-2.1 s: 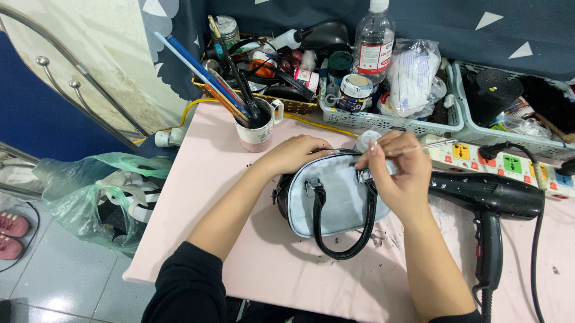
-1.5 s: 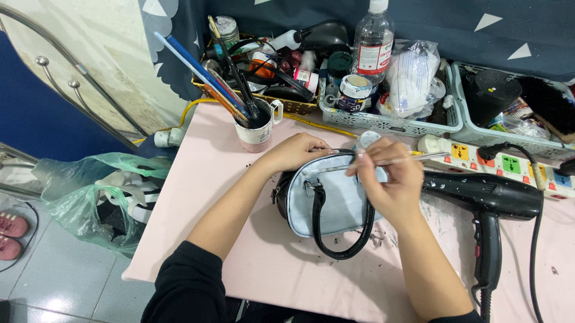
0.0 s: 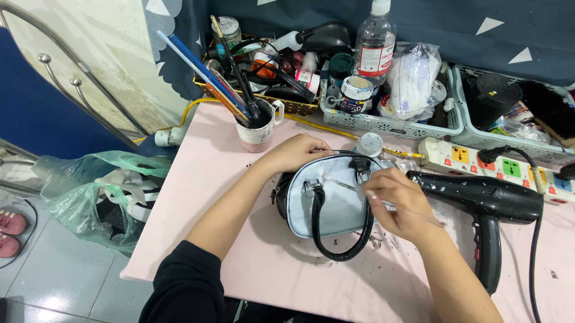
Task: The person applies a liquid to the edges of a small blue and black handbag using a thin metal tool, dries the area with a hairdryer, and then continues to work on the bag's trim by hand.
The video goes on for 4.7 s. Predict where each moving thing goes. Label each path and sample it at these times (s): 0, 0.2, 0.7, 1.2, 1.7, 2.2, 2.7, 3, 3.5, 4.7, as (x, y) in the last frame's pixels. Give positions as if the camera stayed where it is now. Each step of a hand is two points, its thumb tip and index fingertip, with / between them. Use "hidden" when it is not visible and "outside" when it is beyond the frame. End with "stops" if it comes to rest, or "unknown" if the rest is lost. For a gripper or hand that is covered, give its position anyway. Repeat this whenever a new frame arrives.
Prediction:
small blue and black handbag: (331, 198) (331, 197) (331, 197) (329, 196) (329, 197) (329, 195) (328, 197) (332, 194) (324, 173) (322, 165)
thin silvery paintbrush: (382, 201) (383, 200) (392, 198) (376, 202) (393, 196) (382, 198) (374, 201) (410, 218) (507, 218) (390, 222)
left hand: (331, 157)/(331, 156) (331, 155)/(332, 155) (329, 155)/(330, 155) (330, 154)/(332, 156) (329, 156)/(330, 157) (328, 154)/(331, 155) (325, 156)/(330, 156) (310, 160)/(315, 155) (283, 178)/(284, 164) (288, 182)/(283, 168)
right hand: (369, 191)/(375, 194) (370, 188)/(376, 190) (374, 184)/(376, 184) (365, 190)/(371, 192) (375, 184)/(381, 186) (374, 185)/(379, 188) (369, 195)/(375, 192) (406, 212)/(412, 215) (521, 214)/(525, 220) (476, 246)/(485, 248)

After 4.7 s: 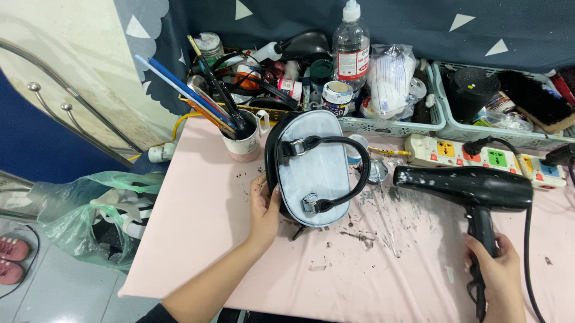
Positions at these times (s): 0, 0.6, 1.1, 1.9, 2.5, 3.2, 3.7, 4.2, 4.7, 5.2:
black hair dryer: (473, 189) (452, 232) (443, 223) (453, 218) (430, 235) (453, 218) (466, 204) (476, 218) (498, 157) (470, 190)
right hand: (467, 239)/(477, 240) (468, 259)/(497, 236) (467, 234)/(495, 208) (474, 226)/(495, 211) (455, 215)/(482, 197) (469, 224)/(501, 203) (463, 222)/(503, 198) (474, 241)/(507, 214) (485, 206)/(492, 213) (466, 230)/(462, 235)

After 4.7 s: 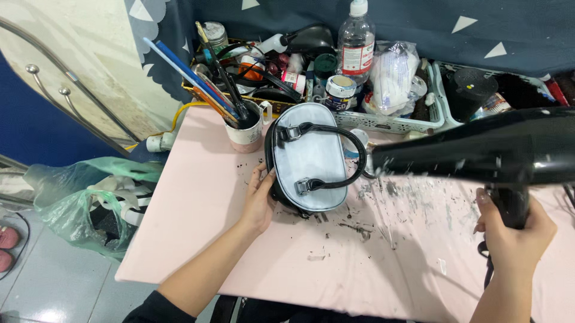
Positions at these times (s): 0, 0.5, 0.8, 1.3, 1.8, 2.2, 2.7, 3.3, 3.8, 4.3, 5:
small blue and black handbag: (307, 158) (311, 164) (313, 168) (308, 174) (305, 193) (309, 189) (310, 186) (306, 187) (311, 186) (318, 187) (318, 183)
thin silvery paintbrush: (381, 215) (381, 215) (381, 215) (381, 215) (426, 181) (430, 173) (416, 177) (412, 179) stops
black hair dryer: (494, 151) (464, 184) stops
left hand: (272, 172)/(272, 164) (273, 177)/(277, 166) (276, 177)/(279, 166) (267, 173)/(271, 165) (280, 158)/(288, 152) (277, 163)/(288, 153) (273, 162)/(279, 144) (265, 161)/(274, 156) (273, 159)/(280, 150) (272, 168)/(282, 140) (274, 157)/(281, 148)
right hand: (481, 198)/(487, 204) (460, 222)/(455, 228) (458, 224)/(489, 220) (382, 221)/(394, 197) (424, 192)/(419, 179) (425, 169)/(426, 163) (409, 171)/(414, 174) (403, 172)/(403, 174) stops

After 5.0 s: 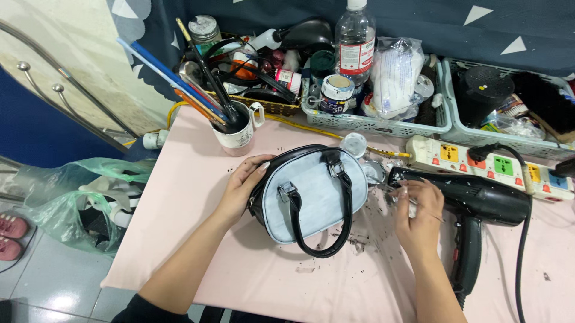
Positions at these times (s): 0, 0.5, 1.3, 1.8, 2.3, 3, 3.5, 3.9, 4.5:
thin silvery paintbrush: (406, 197) (407, 198) (379, 222) (377, 224) (379, 224) (383, 225) (382, 179) (398, 184) (371, 211)
right hand: (399, 190)/(397, 192) (403, 190)/(401, 193) (375, 214)/(383, 217) (368, 213)/(375, 216) (369, 213)/(377, 216) (378, 215)/(386, 217) (384, 174)/(390, 179) (390, 178)/(395, 185) (364, 203)/(373, 206)

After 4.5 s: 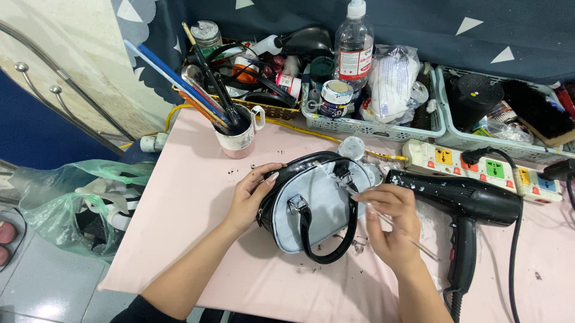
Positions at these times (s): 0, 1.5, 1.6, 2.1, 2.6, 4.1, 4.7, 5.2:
thin silvery paintbrush: (377, 212) (382, 213) (382, 218) (384, 213) (378, 209) (378, 218) (379, 220) (386, 225)

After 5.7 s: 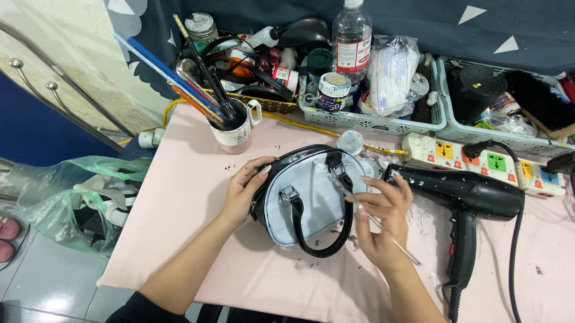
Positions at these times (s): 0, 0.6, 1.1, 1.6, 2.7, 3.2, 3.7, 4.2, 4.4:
thin silvery paintbrush: (369, 215) (377, 218) (366, 218) (366, 218) (367, 220) (366, 221) (413, 228) (452, 205) (404, 219)
right hand: (361, 205)/(367, 206) (363, 205)/(369, 208) (359, 206)/(367, 210) (357, 208)/(363, 209) (355, 205)/(364, 212) (354, 206)/(359, 210) (397, 210)/(404, 214) (449, 206)/(448, 198) (386, 220)/(391, 224)

